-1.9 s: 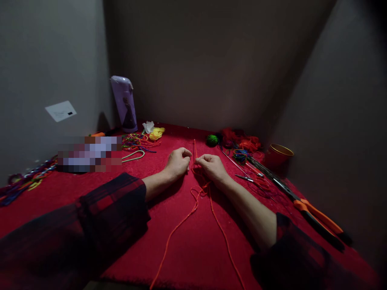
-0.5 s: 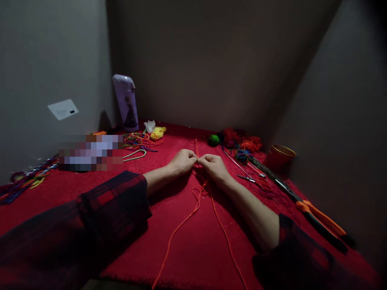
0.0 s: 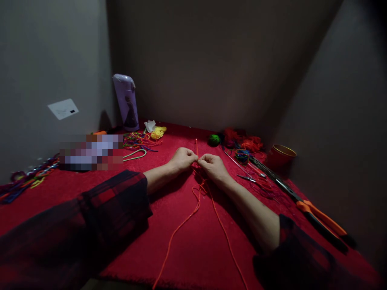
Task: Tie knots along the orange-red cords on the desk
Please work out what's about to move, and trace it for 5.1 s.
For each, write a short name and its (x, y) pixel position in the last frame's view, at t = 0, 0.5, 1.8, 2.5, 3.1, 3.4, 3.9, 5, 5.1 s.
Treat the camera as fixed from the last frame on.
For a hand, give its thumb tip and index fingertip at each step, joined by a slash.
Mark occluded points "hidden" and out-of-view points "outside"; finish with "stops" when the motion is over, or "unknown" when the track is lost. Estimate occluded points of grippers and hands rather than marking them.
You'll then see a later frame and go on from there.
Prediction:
right hand: (198, 161)/(200, 166) (197, 160)/(200, 165) (195, 160)/(199, 167) (188, 171)/(192, 176) (193, 159)/(193, 160) (195, 162)/(194, 162) (198, 160)/(195, 164) (198, 161)/(199, 168) (198, 161)/(198, 168)

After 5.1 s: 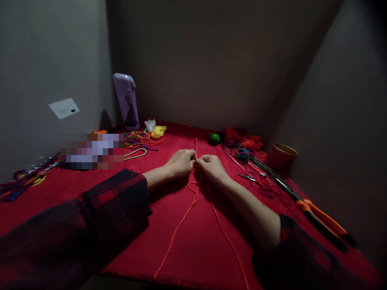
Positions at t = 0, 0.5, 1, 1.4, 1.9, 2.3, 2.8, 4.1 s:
left hand: (193, 161)/(195, 162) (193, 161)/(195, 162) (192, 161)/(193, 162) (195, 165)/(196, 167) (202, 179)/(203, 184) (225, 243)/(221, 245) (214, 157)/(205, 164) (185, 145)/(189, 145)

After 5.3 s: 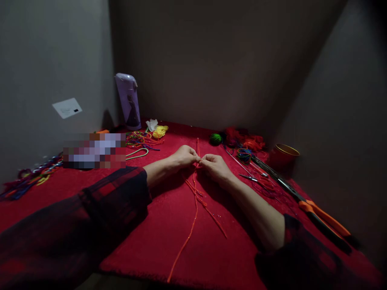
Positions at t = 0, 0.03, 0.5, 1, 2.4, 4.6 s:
orange-red braided cord: (198, 165) (198, 165) (196, 161) (189, 165) (193, 165) (196, 166)
left hand: (201, 160)/(197, 162) (201, 160)/(197, 161) (198, 159)/(195, 161) (197, 156)/(195, 159) (196, 156)/(194, 160) outside
right hand: (197, 159)/(202, 166) (197, 159)/(202, 166) (193, 166)/(195, 171) outside/(167, 281) (253, 136)/(250, 151) (197, 162)/(200, 164)

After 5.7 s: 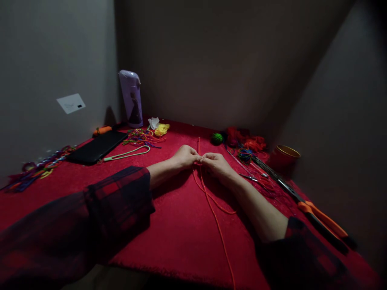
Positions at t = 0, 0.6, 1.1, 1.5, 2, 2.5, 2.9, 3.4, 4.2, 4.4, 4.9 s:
right hand: (198, 160)/(203, 163) (199, 159)/(202, 164) (197, 164)/(199, 169) (197, 166)/(198, 170) (197, 167)/(195, 168) (196, 168)/(192, 164) (196, 168)/(192, 164) (197, 168)/(192, 164) (196, 168)/(192, 164) (196, 168)/(193, 165) (197, 163)/(200, 170)

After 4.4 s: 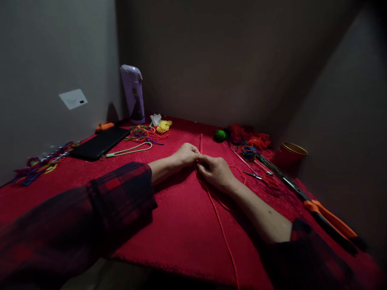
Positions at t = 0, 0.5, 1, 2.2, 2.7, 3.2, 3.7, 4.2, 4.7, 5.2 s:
orange-red braided cord: (198, 163) (199, 161) (199, 162) (200, 160) (200, 159) (206, 179) (202, 158) (202, 161) stops
left hand: (204, 158)/(199, 160) (201, 157)/(199, 158) (201, 156)/(199, 157) (197, 158)/(197, 161) (214, 193)/(214, 202) (219, 150)/(219, 153) (204, 152)/(199, 156) (196, 139)/(188, 146) (204, 157)/(202, 160) (203, 157)/(200, 158)
right hand: (199, 165)/(195, 162) (199, 159)/(203, 167) (195, 166)/(208, 182) (198, 154)/(205, 161) (200, 155)/(204, 161) (201, 156)/(204, 161) (201, 156)/(204, 159) (202, 157)/(205, 160) (200, 156)/(205, 160) (203, 158)/(207, 162)

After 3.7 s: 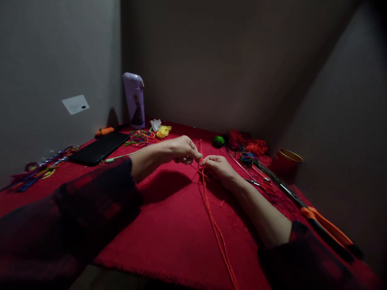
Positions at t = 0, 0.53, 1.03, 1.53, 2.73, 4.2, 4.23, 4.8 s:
left hand: (204, 158)/(199, 162) (196, 146)/(188, 152) (204, 162)/(202, 166) (202, 162)/(199, 164) (201, 165)/(198, 165) (198, 176)/(200, 181) (199, 178)/(201, 182) (226, 272)/outside

